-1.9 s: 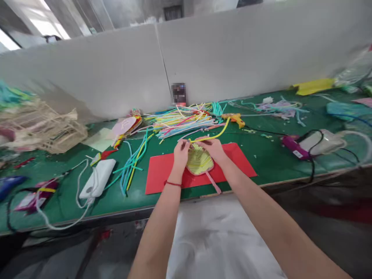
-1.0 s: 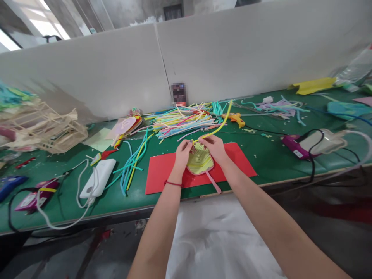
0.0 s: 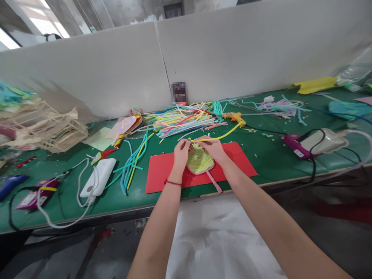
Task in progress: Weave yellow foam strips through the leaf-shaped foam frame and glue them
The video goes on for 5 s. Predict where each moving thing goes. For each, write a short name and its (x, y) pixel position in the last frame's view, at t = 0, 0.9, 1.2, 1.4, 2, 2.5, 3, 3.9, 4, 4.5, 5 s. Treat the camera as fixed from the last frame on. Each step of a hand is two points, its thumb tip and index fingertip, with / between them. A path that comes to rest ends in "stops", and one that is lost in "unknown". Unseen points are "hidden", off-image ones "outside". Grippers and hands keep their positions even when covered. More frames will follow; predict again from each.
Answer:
yellow fuzzy craft strip: (219, 138) (198, 130) (208, 124) (204, 128) (197, 127) (200, 127) (192, 129) (200, 124) (200, 124) (195, 126) (199, 126)
left hand: (190, 140)/(191, 145) (197, 144)/(195, 150) (196, 144)/(196, 149) (195, 144)/(195, 149) (197, 146)/(197, 151) (196, 144)/(195, 150) (196, 144)/(195, 151) (198, 147)/(198, 146) (197, 146)/(197, 146) (197, 147)/(197, 151) (198, 146)/(198, 151)

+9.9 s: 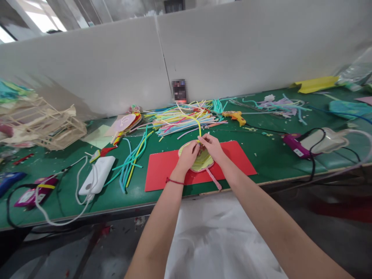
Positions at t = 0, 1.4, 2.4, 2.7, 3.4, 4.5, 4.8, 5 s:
yellow fuzzy craft strip: (199, 125) (205, 126) (216, 129) (216, 129) (213, 126) (218, 135) (214, 130) (215, 130)
left hand: (199, 145)/(199, 151) (199, 145)/(201, 150) (199, 144)/(198, 143) (195, 140)/(197, 144) (199, 144)/(200, 147) (191, 138)/(194, 144) stops

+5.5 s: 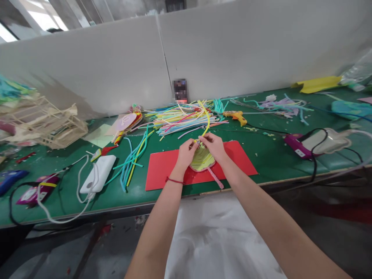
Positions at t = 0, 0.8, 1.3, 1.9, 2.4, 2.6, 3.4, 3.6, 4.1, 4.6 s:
yellow fuzzy craft strip: (209, 124) (214, 127) (212, 125) (205, 123) (215, 126) (216, 129) (207, 127) (204, 127) (206, 125) (194, 127)
left hand: (198, 143)/(197, 148) (195, 140)/(197, 146) (196, 141)/(197, 146) (197, 142)/(197, 148) (195, 138)/(195, 145) (192, 138)/(194, 144) (194, 141)/(194, 147) (195, 142)/(195, 147) (195, 142)/(195, 147) (197, 144)/(197, 149)

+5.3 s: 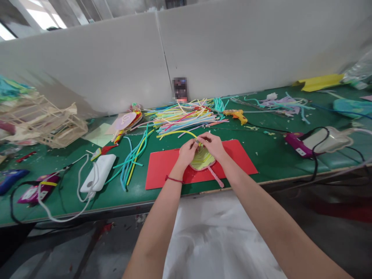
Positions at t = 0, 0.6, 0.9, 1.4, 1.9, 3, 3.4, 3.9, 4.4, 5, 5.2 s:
yellow fuzzy craft strip: (185, 132) (205, 121) (197, 123) (195, 123) (194, 124) (204, 123) (200, 124) (200, 123) (193, 126) (200, 123) (203, 124)

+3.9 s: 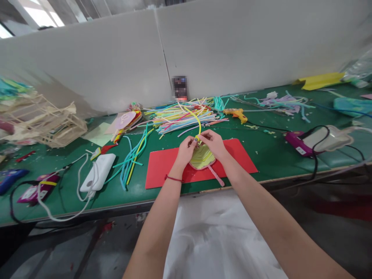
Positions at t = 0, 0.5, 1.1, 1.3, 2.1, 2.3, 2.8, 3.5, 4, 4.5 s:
yellow fuzzy craft strip: (199, 122) (192, 125) (200, 122) (202, 123) (200, 124) (199, 123) (206, 123) stops

